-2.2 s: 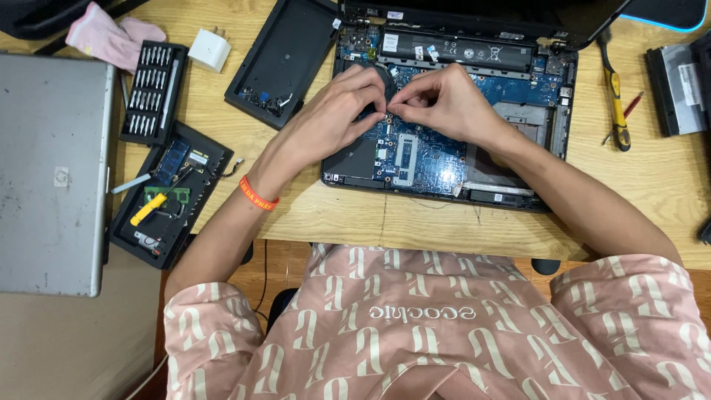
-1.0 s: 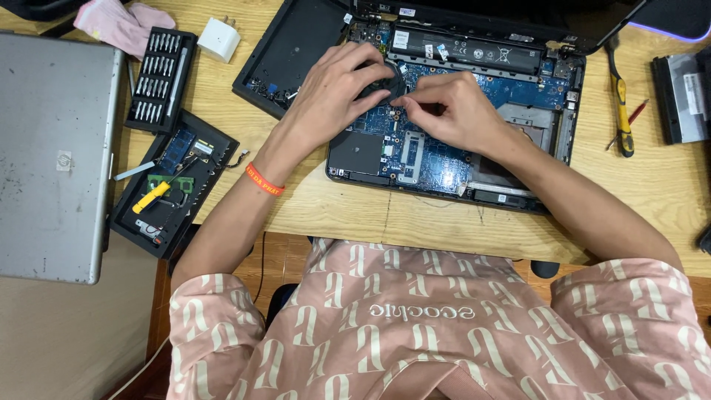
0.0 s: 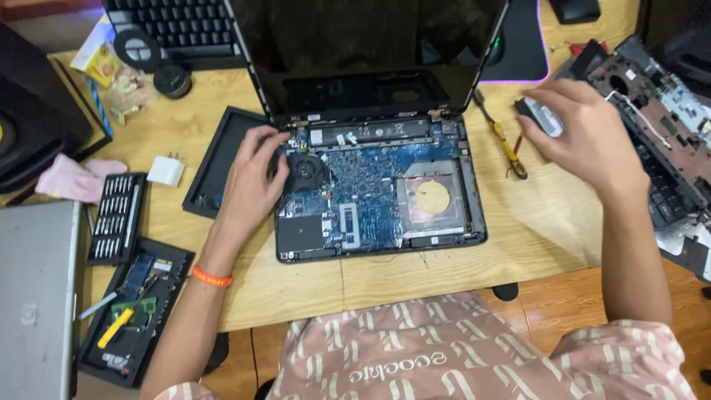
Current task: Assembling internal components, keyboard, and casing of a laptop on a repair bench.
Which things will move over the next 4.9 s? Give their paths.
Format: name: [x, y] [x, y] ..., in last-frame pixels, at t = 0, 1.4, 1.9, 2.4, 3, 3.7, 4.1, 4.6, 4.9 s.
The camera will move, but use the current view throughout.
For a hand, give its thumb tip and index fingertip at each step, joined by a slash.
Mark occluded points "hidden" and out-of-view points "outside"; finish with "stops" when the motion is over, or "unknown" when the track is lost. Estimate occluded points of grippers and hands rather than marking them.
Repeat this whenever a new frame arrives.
black laptop palmrest with touchpad: hidden hidden hidden hidden [375, 156] [375, 181] [377, 189] [384, 189] [384, 189]
black desktop keyboard with rounded keys: [661, 189] [669, 137] [532, 134] stops
left hand: [284, 158]/[285, 136] [294, 158]/[295, 141] [293, 156]/[294, 137] [277, 143]/[282, 124] [241, 140]/[263, 129] [274, 165]/[278, 171] [285, 177]/[275, 193] [291, 170]/[275, 184] [294, 169]/[274, 168]
right hand: [519, 123]/[527, 105] [640, 111]/[651, 82] unknown

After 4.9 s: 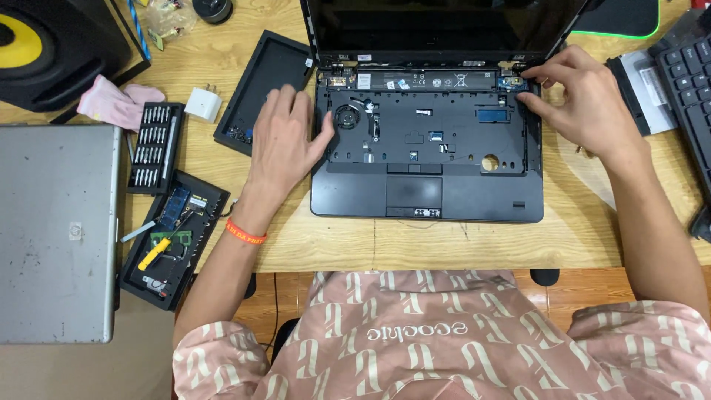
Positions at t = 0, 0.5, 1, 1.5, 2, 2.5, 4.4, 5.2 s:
black laptop palmrest with touchpad: [427, 150] [432, 152] [453, 150] [464, 159] [473, 164] [473, 167] [440, 200] [440, 200]
black desktop keyboard with rounded keys: [689, 94] [689, 94] [689, 94] [689, 94] [689, 94] [689, 94] outside outside
left hand: [331, 118]/[310, 114] [362, 146]/[362, 97] [391, 169]/[408, 127] [392, 168]/[409, 127] [393, 170]/[408, 130] [394, 169]/[410, 128] [396, 165]/[413, 125] [389, 162]/[403, 121]
right hand: [522, 101]/[530, 81] [523, 108]/[525, 88] [506, 115]/[508, 83] [502, 119]/[505, 99] [501, 116]/[509, 83] [505, 113]/[513, 79] outside unknown

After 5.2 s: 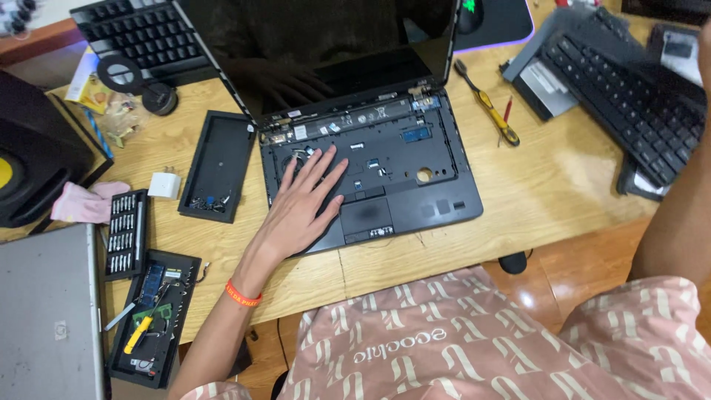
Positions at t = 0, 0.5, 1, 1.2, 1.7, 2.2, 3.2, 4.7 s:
thin black laptop keyboard: hidden [408, 145] [350, 157] [351, 146] [408, 113] [395, 130] [373, 159] [374, 166]
left hand: [340, 199]/[343, 160] [248, 146]/[308, 117] [274, 150]/[273, 117] [260, 143]/[268, 122] [310, 169]/[314, 129] [249, 147]/[256, 123] [287, 154]/[286, 142] [350, 190]/[332, 147]

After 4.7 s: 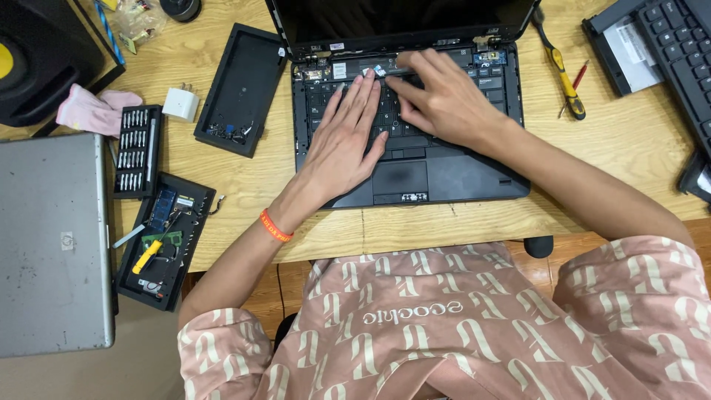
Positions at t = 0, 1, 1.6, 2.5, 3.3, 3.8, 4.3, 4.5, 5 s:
U-shaped keyboard bezel trim: [617, 11] [617, 11] [643, 15] [572, 40] [412, 76] [419, 74] [404, 55] [422, 53] [411, 54]
black desktop keyboard with rounded keys: [681, 61] [709, 63] [710, 85] [697, 66] stops
left hand: [384, 133]/[373, 79] [390, 131]/[380, 76] [391, 132]/[382, 77] [318, 75]/[347, 48] [192, 93]/[246, 68] [291, 72]/[287, 57] [289, 68]/[297, 53] [287, 63]/[294, 49] [309, 88]/[303, 46]
right hand: [402, 102]/[393, 79] [695, 34]/outside [682, 33]/[692, 5] [525, 50]/[523, 2] [304, 96]/[283, 77] [323, 89]/[304, 66] unknown

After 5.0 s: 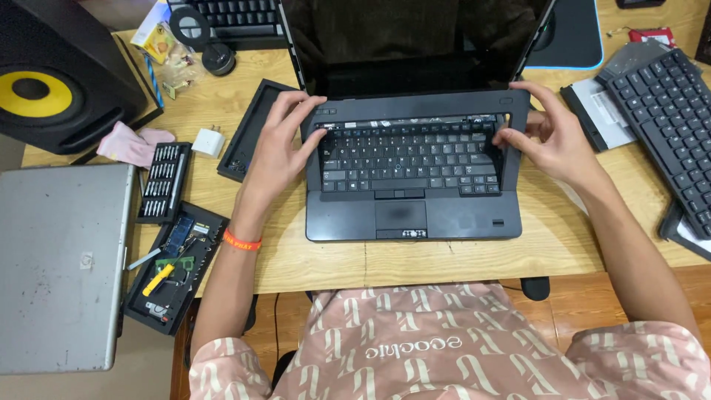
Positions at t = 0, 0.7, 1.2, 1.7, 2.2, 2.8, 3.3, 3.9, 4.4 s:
right hand: [503, 135]/[516, 80] [502, 138]/[506, 88] [502, 137]/[501, 92] [503, 121]/[501, 90] [501, 123]/[503, 90] [484, 144]/[487, 106] [483, 142]/[486, 108] [470, 159]/[479, 123] [468, 161]/[486, 120]

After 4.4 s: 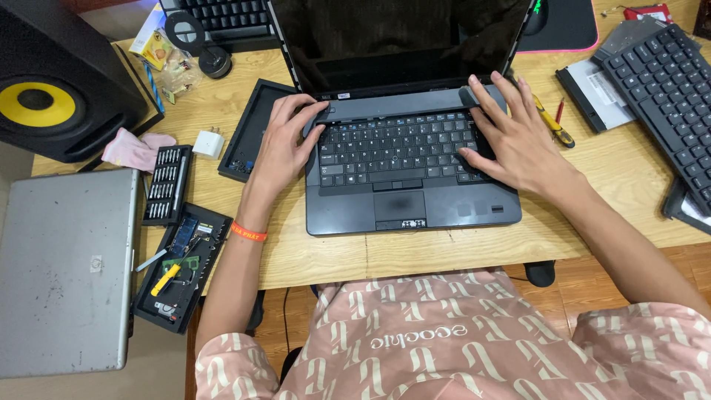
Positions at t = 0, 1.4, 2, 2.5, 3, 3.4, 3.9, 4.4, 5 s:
left hand: [324, 129]/[325, 104] [320, 132]/[323, 111] [335, 147]/[323, 112] [331, 189]/[314, 150] [345, 244]/[310, 177] [332, 222]/[311, 178] [317, 166]/[307, 130] [321, 147]/[313, 115] [319, 148]/[311, 118]
right hand: [462, 152]/[478, 112] [470, 145]/[476, 106] [469, 144]/[473, 97] [478, 142]/[485, 102] [497, 175]/[500, 138] [503, 158]/[503, 142] [489, 134]/[490, 98] [486, 139]/[489, 99] [490, 240]/[509, 163]

